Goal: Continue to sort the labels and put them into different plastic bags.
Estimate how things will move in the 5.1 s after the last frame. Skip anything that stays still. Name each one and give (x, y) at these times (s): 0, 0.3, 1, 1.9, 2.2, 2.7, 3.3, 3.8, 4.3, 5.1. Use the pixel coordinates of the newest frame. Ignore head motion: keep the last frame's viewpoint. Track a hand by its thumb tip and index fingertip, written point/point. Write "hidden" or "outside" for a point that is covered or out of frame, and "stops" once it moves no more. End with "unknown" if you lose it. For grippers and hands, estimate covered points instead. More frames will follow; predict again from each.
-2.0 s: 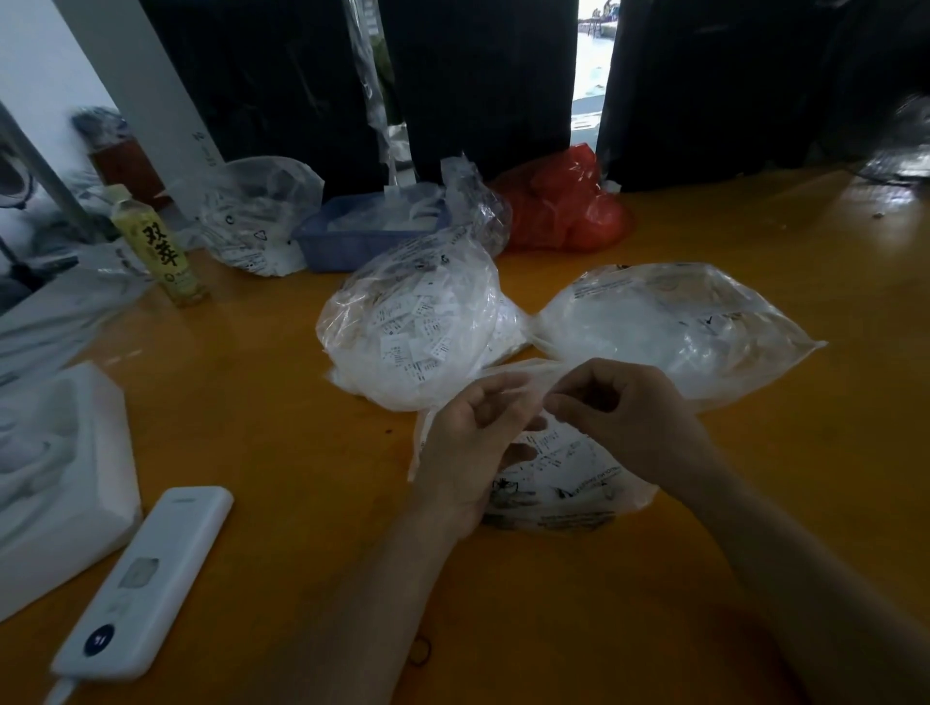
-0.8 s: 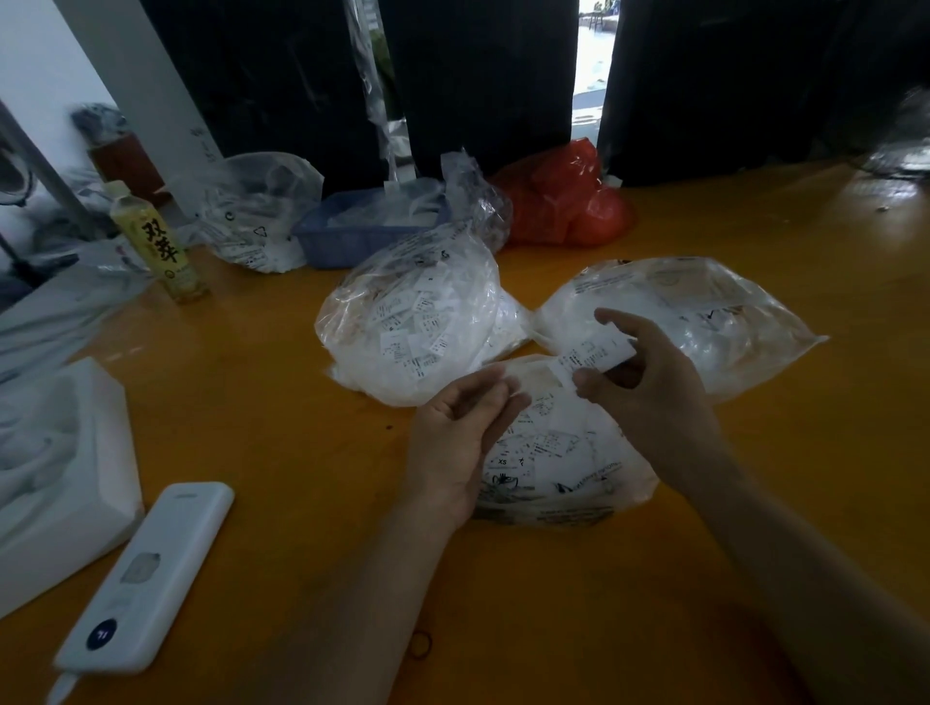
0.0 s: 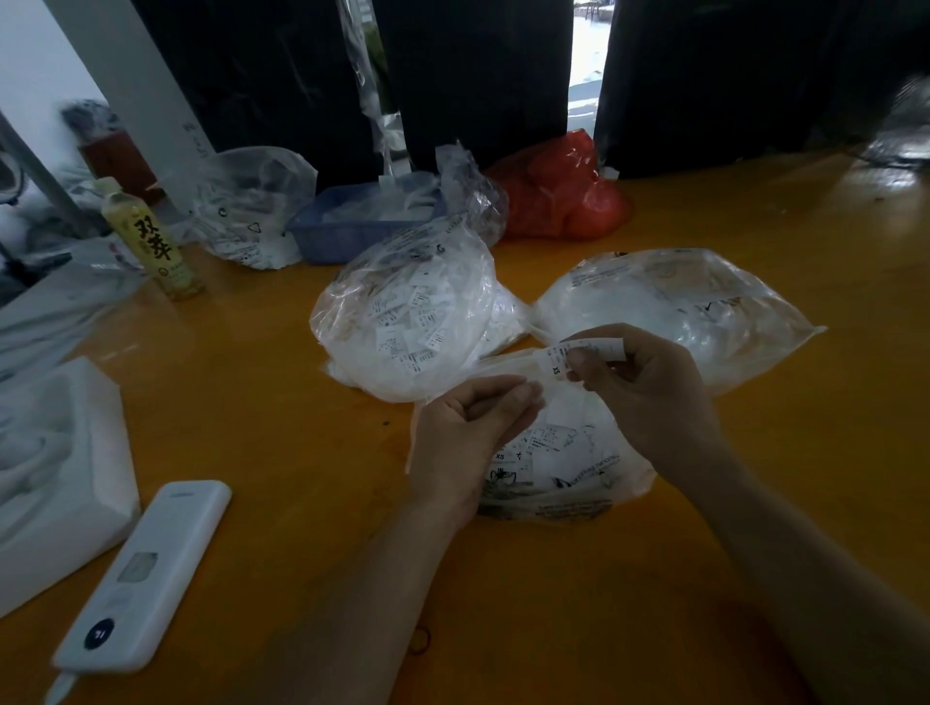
white printed label: (587, 353) (560, 379) (534, 392) (399, 315) hidden hidden hidden hidden hidden hidden
small clear plastic pouch: (520, 387) (518, 390) (526, 395) (399, 315) hidden hidden hidden hidden hidden hidden
small clear plastic pouch: hidden hidden hidden hidden hidden hidden (537, 377) (503, 374) (504, 375) (513, 378)
left hand: (536, 387)/(530, 378) (525, 388)/(522, 378) (519, 387)/(516, 376) (397, 314)/(399, 289) (430, 313)/(440, 300) (500, 359)/(513, 348) (507, 385)/(508, 374) (501, 377)/(501, 368) (502, 376)/(504, 368) (512, 373)/(518, 371)
right hand: (574, 354)/(567, 349) (566, 367)/(554, 376) (551, 373)/(556, 350) (668, 365)/(657, 359) (680, 352)/(667, 351) (694, 289)/(698, 274) (565, 372)/(560, 357) (594, 344)/(591, 361) (591, 344)/(583, 350) (573, 357)/(567, 341)

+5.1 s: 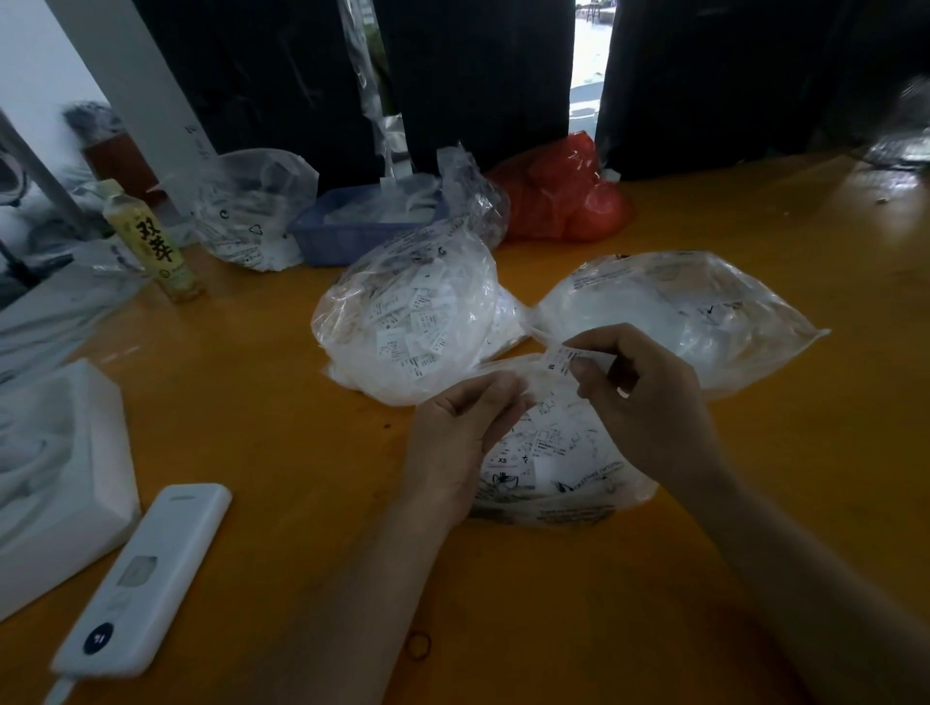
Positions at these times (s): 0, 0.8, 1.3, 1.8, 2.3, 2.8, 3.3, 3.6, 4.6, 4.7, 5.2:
white printed label: (573, 362) (569, 377) (556, 386) (516, 389) (500, 352) hidden hidden hidden hidden hidden hidden
small clear plastic pouch: (514, 382) (520, 384) (530, 397) (516, 394) (500, 352) hidden hidden hidden hidden hidden hidden
small clear plastic pouch: hidden hidden hidden hidden hidden hidden hidden hidden (539, 385) (533, 388) (501, 392)
left hand: (513, 377)/(519, 374) (514, 379)/(519, 374) (537, 398)/(532, 376) (523, 381)/(527, 372) (490, 367)/(481, 316) (435, 321)/(450, 299) (451, 326)/(474, 313) (506, 400)/(535, 392) (521, 390)/(520, 380) (528, 391)/(525, 379) (517, 395)/(512, 377)
right hand: (574, 361)/(568, 345) (570, 373)/(561, 359) (556, 387)/(557, 365) (549, 375)/(544, 378) (603, 342)/(601, 332) (660, 357)/(657, 342) (641, 363)/(645, 340) (674, 330)/(674, 328) (557, 370)/(557, 379) (550, 375)/(549, 390) (556, 416)/(564, 390)

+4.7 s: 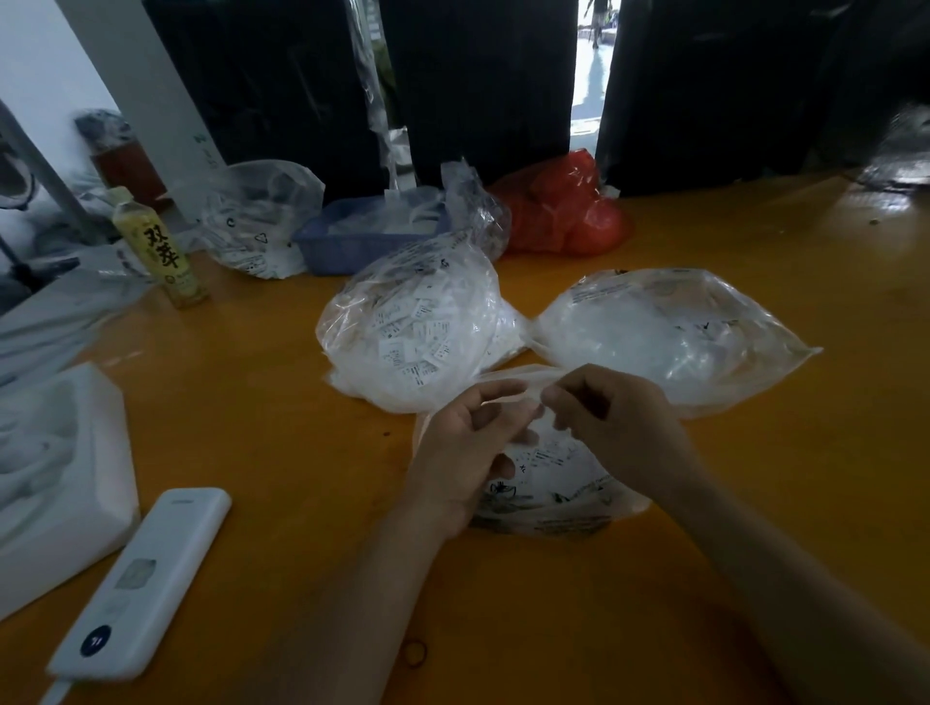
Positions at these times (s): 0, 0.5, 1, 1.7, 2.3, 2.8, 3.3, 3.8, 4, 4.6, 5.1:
white printed label: hidden hidden hidden (602, 365) (574, 370) (559, 384) (551, 415) (538, 393) (536, 393) (525, 408) (398, 317)
small clear plastic pouch: (532, 398) (501, 401) (502, 404) (511, 401) (516, 403) (520, 404) (533, 422) (521, 414) (520, 415) (521, 414) (398, 317)
left hand: (527, 401)/(524, 389) (516, 404)/(511, 386) (512, 398)/(513, 392) (523, 406)/(527, 396) (524, 407)/(526, 396) (527, 407)/(529, 395) (533, 406)/(536, 397) (519, 393)/(518, 388) (519, 396)/(516, 390) (519, 387)/(521, 384) (393, 317)/(399, 293)
right hand: (548, 386)/(548, 400) (554, 426)/(562, 401) (556, 403)/(558, 391) (581, 377)/(581, 346) (578, 376)/(582, 329) (581, 371)/(576, 366) (558, 400)/(547, 382) (560, 383)/(565, 374) (560, 383)/(560, 367) (536, 401)/(541, 396) (667, 353)/(662, 334)

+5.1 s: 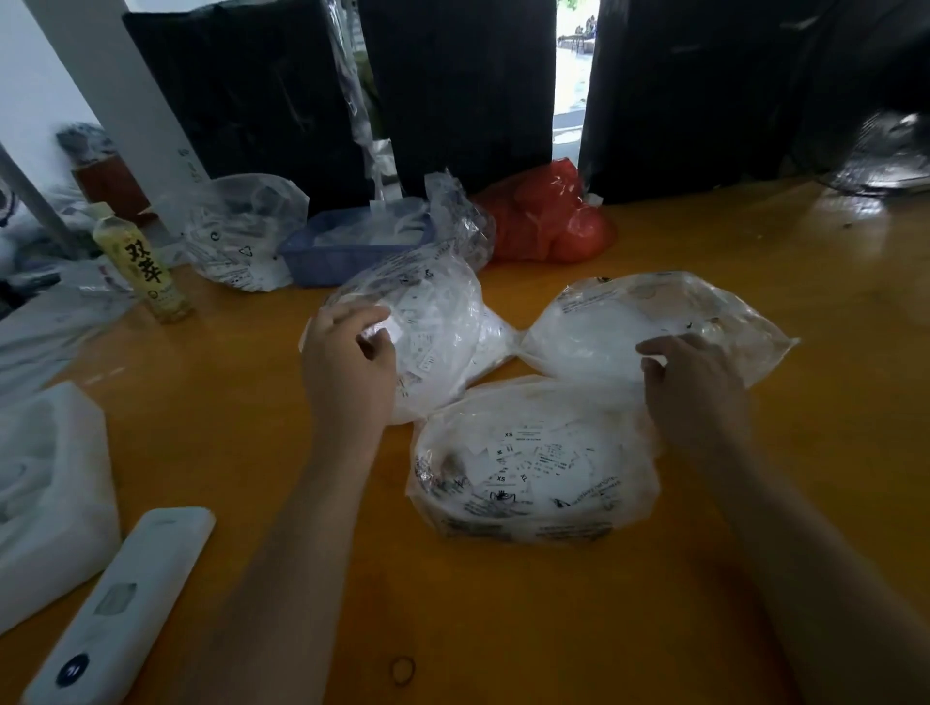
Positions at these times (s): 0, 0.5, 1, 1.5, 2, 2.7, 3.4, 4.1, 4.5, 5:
white printed label: hidden hidden hidden hidden hidden hidden hidden (561, 375) (539, 392) (528, 403)
small clear plastic pouch: hidden hidden (549, 399) (528, 413) (493, 414) (489, 412) (489, 410) (492, 411) (499, 410) (501, 414)
left hand: (377, 329)/(382, 306) (387, 359)/(406, 318) (554, 426)/(525, 371) (515, 405)/(510, 406) (504, 410)/(492, 408) (492, 403)/(495, 400) (498, 413)/(501, 401) (504, 409)/(508, 403) (507, 406)/(511, 403) (499, 403)/(503, 396)
right hand: (650, 359)/(645, 340) (667, 353)/(661, 356) (560, 397)/(561, 385) (546, 394)/(548, 404) (670, 370)/(686, 400) (532, 461)/(546, 427) (555, 401)/(571, 392) (572, 372)/(574, 371) (554, 390)/(561, 386) (543, 397)/(548, 396)

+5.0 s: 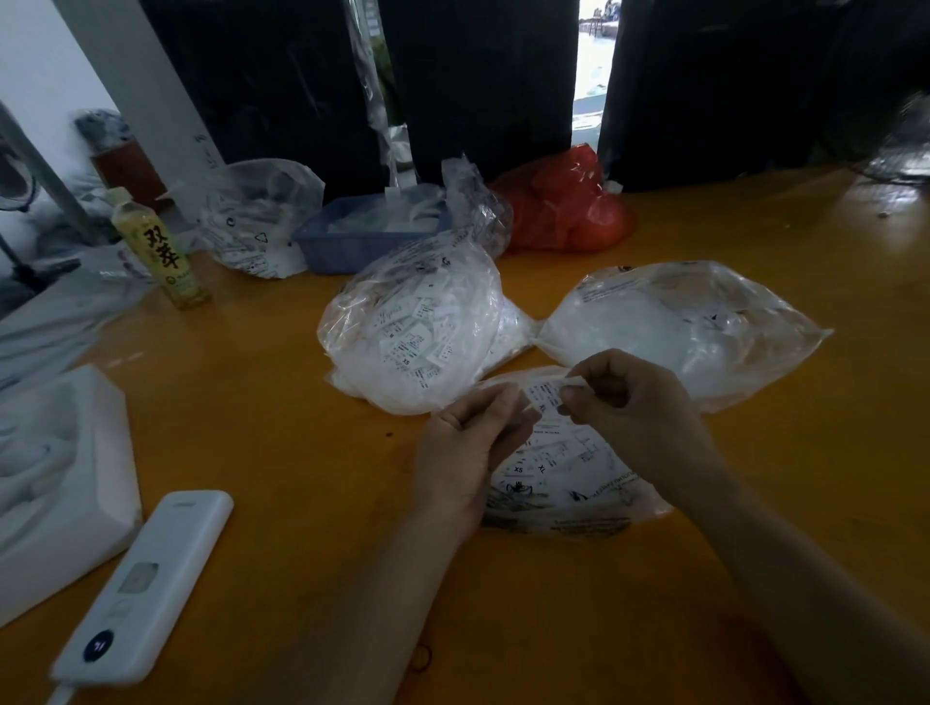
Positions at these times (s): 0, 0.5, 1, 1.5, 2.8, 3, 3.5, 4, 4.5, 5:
white printed label: (548, 394) (542, 403) (526, 411) (405, 308) hidden hidden hidden hidden hidden hidden
small clear plastic pouch: (520, 404) (533, 409) (524, 414) (405, 308) hidden hidden hidden hidden hidden hidden
small clear plastic pouch: hidden hidden hidden hidden (538, 401) (542, 405) (541, 405) (499, 387) (501, 390) (506, 391)
left hand: (518, 393)/(522, 386) (536, 400)/(530, 388) (528, 392)/(525, 378) (385, 320)/(397, 294) (532, 404)/(526, 396) (526, 398)/(528, 403) (541, 409)/(536, 392) (502, 390)/(503, 380) (505, 396)/(505, 384) (508, 396)/(511, 389)
right hand: (564, 388)/(569, 387) (559, 384)/(553, 395) (541, 403)/(539, 391) (670, 335)/(668, 319) (539, 401)/(547, 391) (551, 399)/(558, 403) (551, 385)/(549, 396) (539, 439)/(539, 413) (579, 372)/(584, 385) (594, 374)/(596, 354)

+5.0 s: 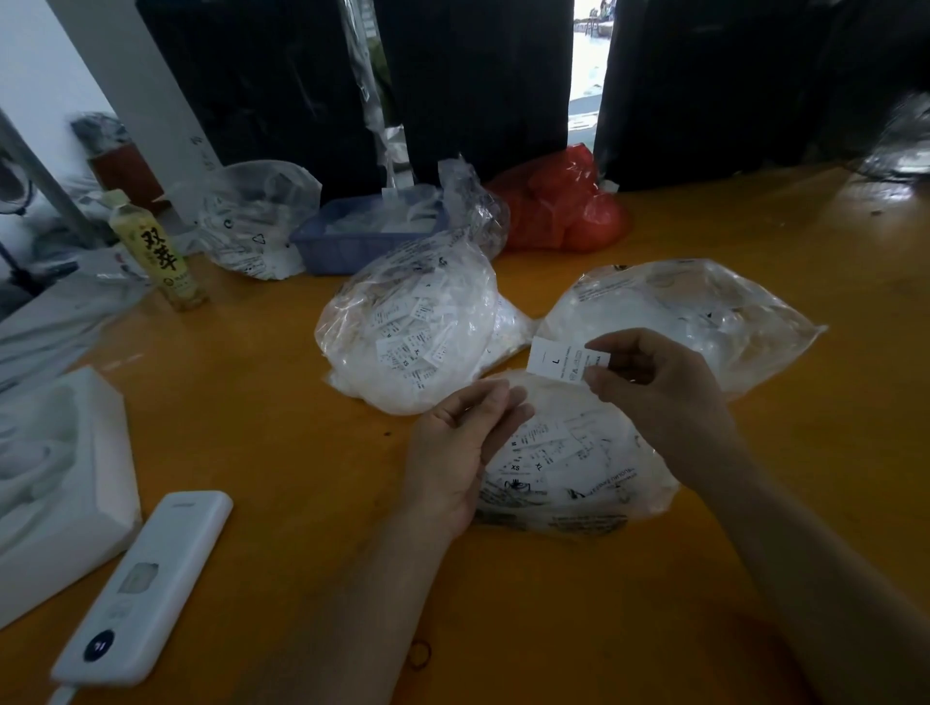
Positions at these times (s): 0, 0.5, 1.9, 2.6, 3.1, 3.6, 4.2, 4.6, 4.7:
white printed label: (567, 362) (576, 360) (562, 366) (542, 390) (534, 408) (527, 413) (496, 341) hidden hidden
small clear plastic pouch: (503, 390) (506, 390) (507, 393) (514, 401) (521, 418) (522, 418) (496, 341) hidden hidden
left hand: (505, 394)/(508, 387) (508, 392)/(515, 385) (507, 394)/(513, 386) (509, 392)/(516, 384) (516, 393)/(519, 387) (517, 390)/(522, 386) (479, 367)/(480, 322) (403, 357)/(419, 337) (399, 355)/(423, 328)
right hand: (590, 371)/(591, 352) (597, 364)/(599, 336) (592, 360)/(597, 356) (574, 383)/(575, 379) (562, 390)/(563, 384) (547, 399)/(548, 391) (642, 332)/(636, 318) (684, 362)/(670, 357) (674, 363)/(669, 345)

